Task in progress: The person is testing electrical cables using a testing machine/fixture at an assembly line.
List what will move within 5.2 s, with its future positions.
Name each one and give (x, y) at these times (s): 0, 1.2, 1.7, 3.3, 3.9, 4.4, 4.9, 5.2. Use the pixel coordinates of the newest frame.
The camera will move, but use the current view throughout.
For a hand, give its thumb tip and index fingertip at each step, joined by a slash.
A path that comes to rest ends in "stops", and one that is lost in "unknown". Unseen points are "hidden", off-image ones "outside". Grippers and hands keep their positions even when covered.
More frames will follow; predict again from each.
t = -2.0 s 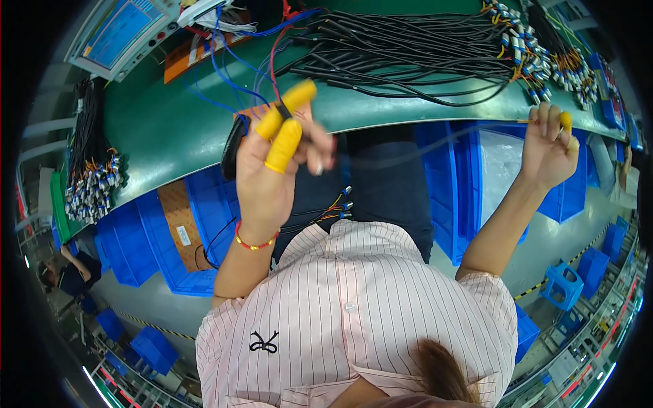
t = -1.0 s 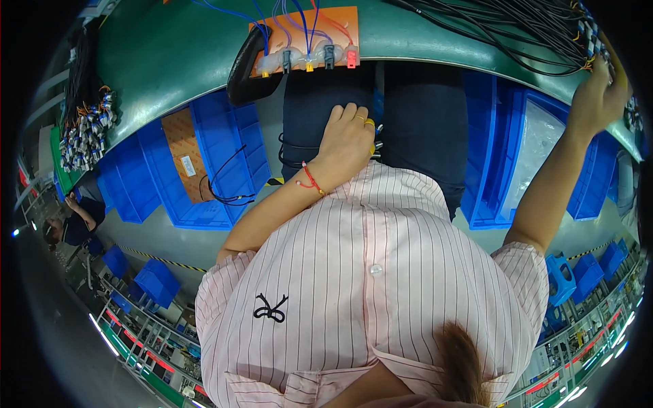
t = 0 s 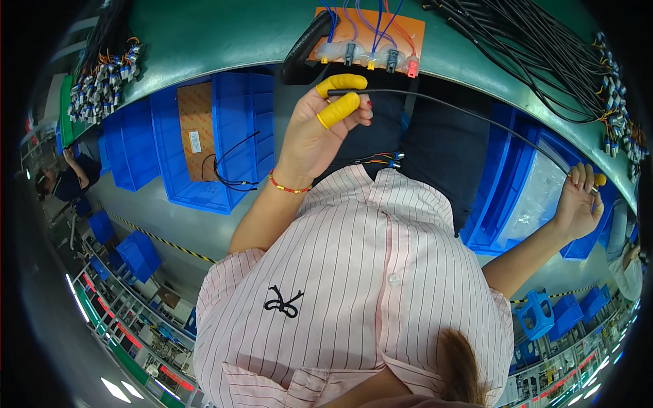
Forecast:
black cable with metal connector: (467, 111) (444, 188) (443, 186) (505, 79) hidden hidden hidden hidden
black cable with metal connector: hidden hidden hidden hidden (325, 145) (475, 124) (446, 161) (446, 156)
left hand: (345, 99)/(361, 80) (356, 83)/(378, 83) (354, 76)/(380, 78) (383, 161)/(387, 148) (408, 155)/(419, 148) (358, 111)/(363, 93) (345, 89)/(377, 88) (356, 87)/(382, 90)
right hand: (598, 200)/(599, 183) (579, 171)/(574, 166) (579, 168)/(572, 169) unknown

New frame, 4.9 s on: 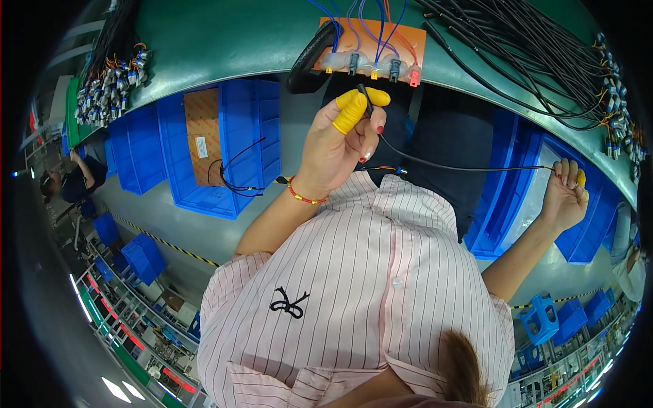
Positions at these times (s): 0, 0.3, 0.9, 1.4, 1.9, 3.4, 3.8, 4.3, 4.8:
black cable with metal connector: (449, 168) (449, 164) (447, 170) (442, 175) (447, 168) (495, 91) (503, 97) stops
black cable with metal connector: hidden hidden hidden hidden hidden (324, 161) (327, 170) (484, 132) (445, 157)
left hand: (349, 99)/(381, 97) (360, 97)/(385, 99) (361, 97)/(383, 100) (359, 92)/(382, 95) (361, 75)/(394, 93) (391, 169)/(393, 158) (425, 158)/(425, 149) (370, 130)/(379, 121) (339, 99)/(368, 90)
right hand: (581, 192)/(578, 190) (576, 178)/(571, 176) (574, 172)/(570, 162) (571, 170)/(567, 166) (574, 185)/(570, 188) (626, 120)/(622, 100) (484, 150)/(486, 118) (604, 183)/(599, 161) (571, 184)/(569, 178)

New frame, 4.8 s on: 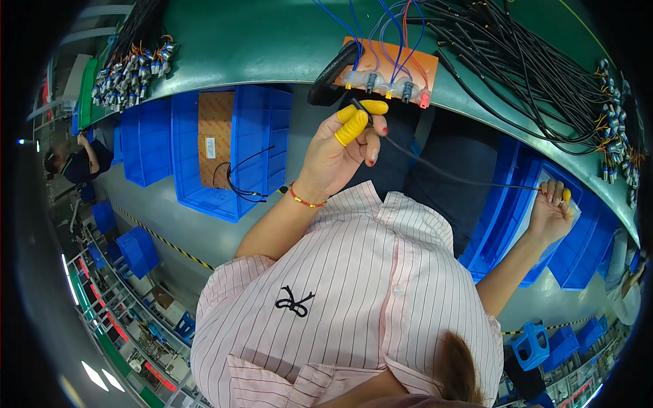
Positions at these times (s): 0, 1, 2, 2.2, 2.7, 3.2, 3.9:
black cable with metal connector: (447, 175) (438, 192) (445, 198) (462, 213) (545, 146) (507, 123) hidden
bundle of black cables with connectors: (525, 71) (525, 71) (525, 71) (525, 71) (525, 71) (525, 71) (538, 79)
left hand: (355, 114)/(381, 108) (376, 112)/(398, 114) (378, 93)/(395, 104) (389, 117)/(400, 132) (464, 59)/(454, 23) (507, 127)/(543, 78) (532, 84)/(532, 53)
right hand: (566, 207)/(565, 201) (555, 185)/(548, 171) (566, 211)/(558, 215) (573, 221)/(566, 222) (619, 205)/(620, 194) (616, 164)/(615, 151) (547, 105)/(563, 63)

